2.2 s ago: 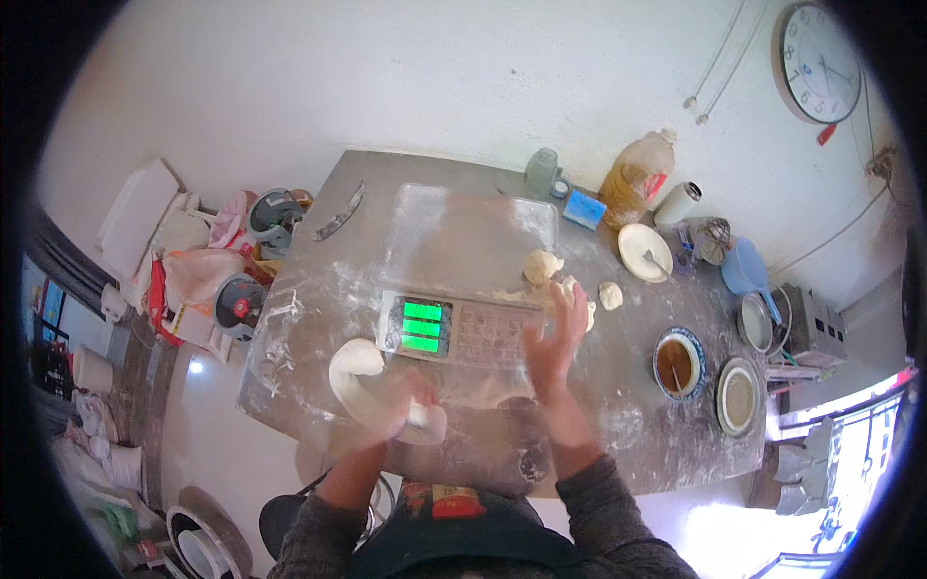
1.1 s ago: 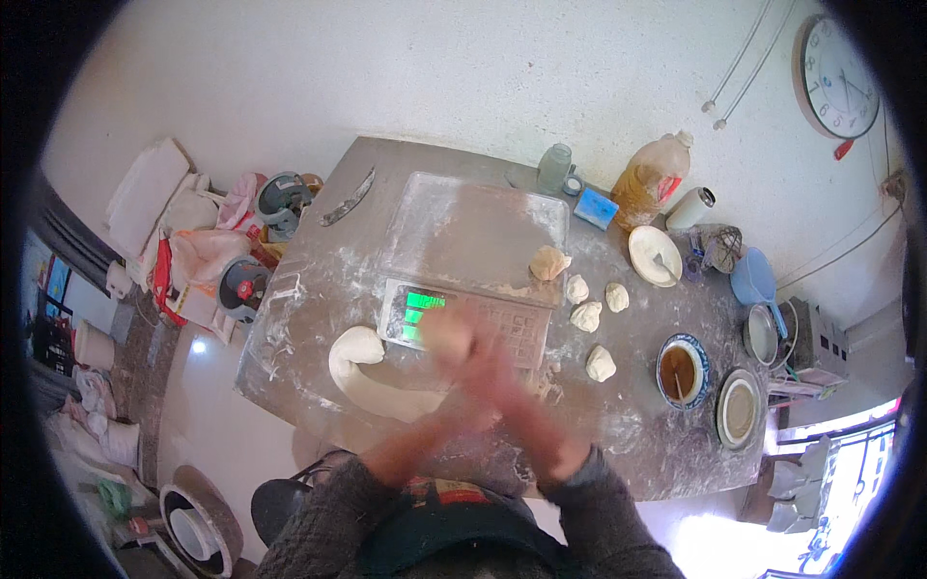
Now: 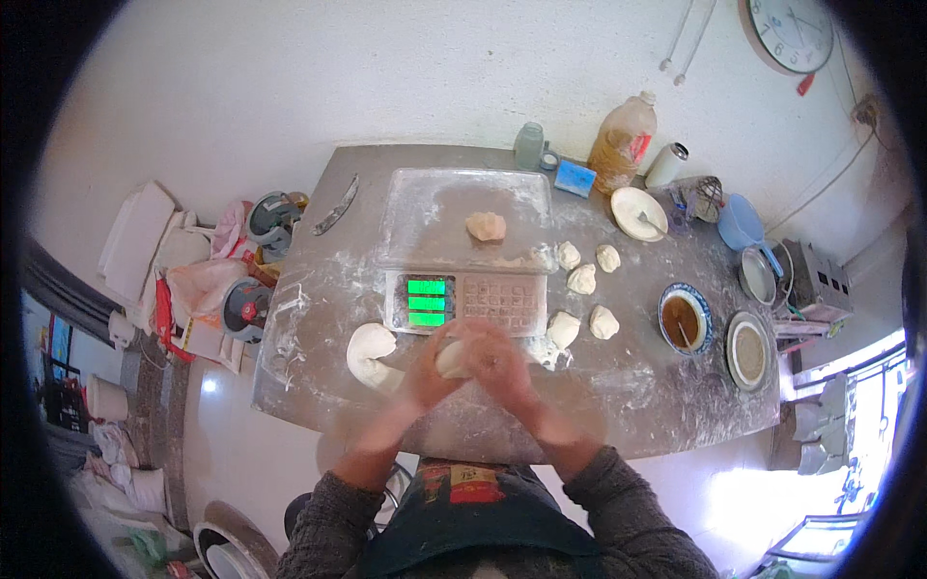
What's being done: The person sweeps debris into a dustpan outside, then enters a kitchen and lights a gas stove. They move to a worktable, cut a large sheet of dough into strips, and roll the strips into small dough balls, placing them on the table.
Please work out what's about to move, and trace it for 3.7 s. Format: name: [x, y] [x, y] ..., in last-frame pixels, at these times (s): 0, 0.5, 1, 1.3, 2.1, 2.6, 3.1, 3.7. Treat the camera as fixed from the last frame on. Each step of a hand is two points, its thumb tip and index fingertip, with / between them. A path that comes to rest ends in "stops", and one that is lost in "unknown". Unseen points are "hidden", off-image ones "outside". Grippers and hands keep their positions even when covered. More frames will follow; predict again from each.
long dough strip: [380, 371] [385, 378] [382, 379] [381, 385] [392, 374] [393, 367] [407, 372] [400, 370]
small dough ball: [485, 226] [485, 226] [532, 244] [585, 305] stops
small dough ball: hidden [468, 302] [522, 223] [522, 223] [522, 223] [548, 226] [633, 281] [633, 281]
small dough ball: hidden hidden hidden hidden [467, 390] [615, 292] stops
left hand: [473, 379]/[456, 326] [505, 393]/[504, 373] [451, 362]/[461, 369] [446, 351]/[455, 346] [494, 374]/[491, 357] [476, 367]/[484, 366] [436, 332]/[431, 301] [495, 377]/[495, 359]
right hand: [462, 360]/[464, 337] [468, 296]/[470, 274] [540, 262]/[538, 248] [468, 361]/[477, 328] [459, 380]/[452, 362] [552, 243]/[561, 223] [426, 357]/[431, 330] [487, 371]/[487, 361]

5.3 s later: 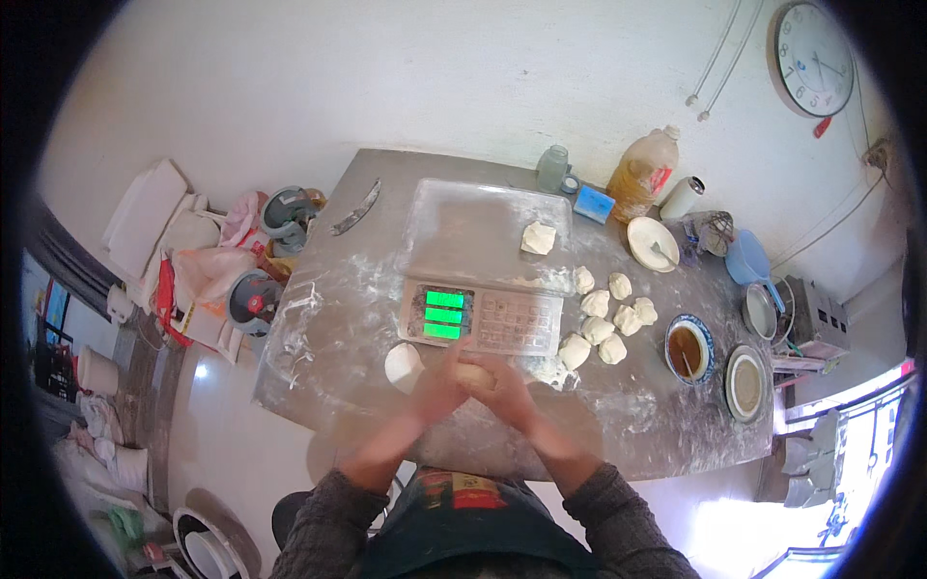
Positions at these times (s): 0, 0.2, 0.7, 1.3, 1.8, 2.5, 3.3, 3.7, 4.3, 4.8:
long dough strip: [408, 371] [409, 371] [415, 372] [432, 369] [428, 385] [434, 392] [475, 378] [430, 416] [431, 400] [479, 388]
small dough ball: [537, 237] [537, 237] [532, 242] [571, 311] stops
small dough ball: hidden [477, 381] [488, 254] [488, 254] [488, 254] [506, 277] hidden hidden [556, 436] [556, 436]
small dough ball: hidden hidden hidden hidden [481, 381] [532, 235] [532, 235] [532, 235] [589, 272] [591, 308]
small dough ball: hidden hidden hidden hidden hidden hidden hidden [463, 391] [499, 243] [499, 243]
left hand: [474, 382]/[471, 345] [484, 386]/[487, 362] [467, 376]/[474, 372] [468, 379]/[456, 331] [477, 388]/[473, 387] [429, 358]/[441, 365] [479, 386]/[467, 334] [481, 387]/[478, 375] [441, 364]/[447, 359] [498, 409]/[495, 357]
right hand: [466, 379]/[469, 364] [457, 402]/[453, 390] [537, 258]/[535, 235] [442, 362]/[443, 341] [466, 395]/[468, 376] [510, 296]/[512, 276] [472, 382]/[474, 360] [452, 404]/[442, 384] [571, 288]/[590, 258] [491, 360]/[496, 345]

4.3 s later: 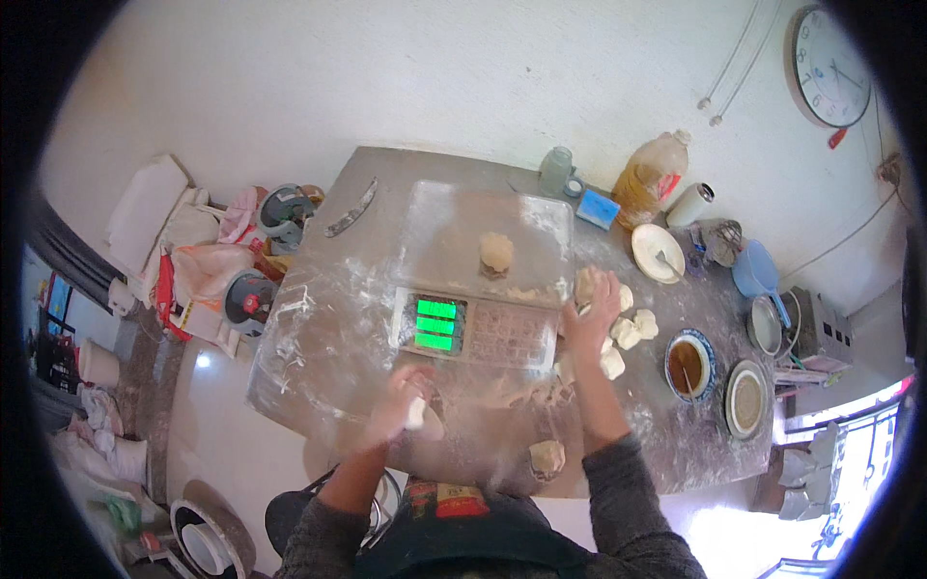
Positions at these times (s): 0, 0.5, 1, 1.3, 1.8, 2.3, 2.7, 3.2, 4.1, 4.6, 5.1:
long dough strip: [419, 414] [465, 408] [448, 413] [422, 410] [404, 386] [478, 407] [457, 404] [432, 399] [421, 384] [415, 375] [469, 236]
small dough ball: [588, 285] [590, 322] stops
small dough ball: [495, 253] [495, 253] [495, 253] [492, 252] [509, 395] stops
small dough ball: hidden [496, 379] [455, 413] [542, 262] stops
small dough ball: hidden hidden hidden hidden hidden hidden [473, 404] [501, 258] [501, 251] [498, 252] [595, 294]
left hand: [430, 379]/[437, 372] [485, 428]/[484, 374] [456, 405]/[456, 387] [413, 376]/[436, 381] [421, 397]/[408, 365] [485, 421]/[475, 378] [457, 417]/[461, 403] [452, 399]/[457, 394] [450, 395]/[475, 395] [397, 366]/[411, 369] [517, 362]/[524, 333]
right hand: [568, 302]/[589, 271] [478, 380]/[485, 364] [437, 436]/[430, 414] [508, 271]/[504, 247] [506, 401]/[494, 382] [470, 413]/[474, 391] [462, 417]/[462, 400] [499, 269]/[507, 240] [455, 422]/[457, 391] [493, 261]/[500, 242] [549, 455]/[564, 427]

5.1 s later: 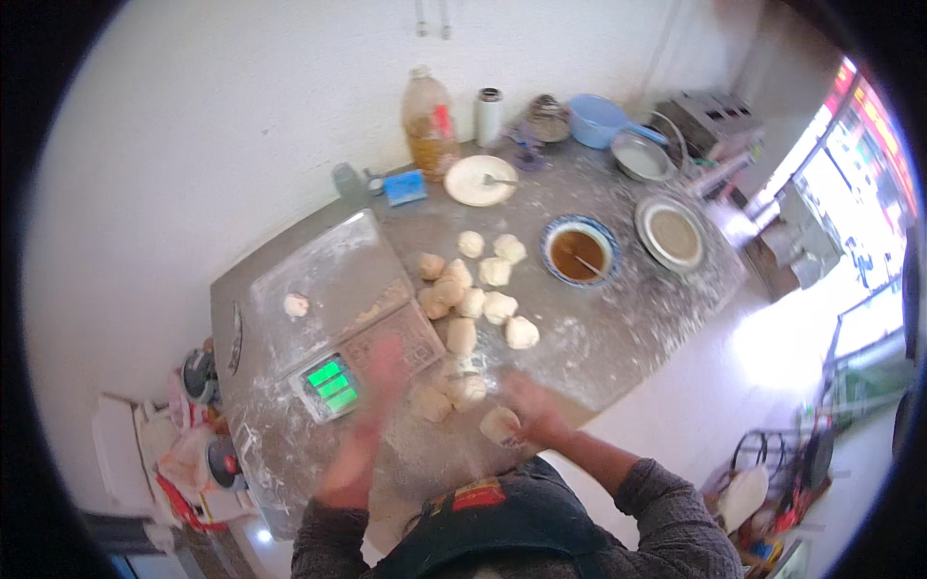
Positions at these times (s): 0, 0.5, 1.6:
left hand: [408, 370]/[398, 342] [471, 338]/[465, 312] outside
right hand: [505, 421]/[500, 389] [572, 412]/[575, 397] outside

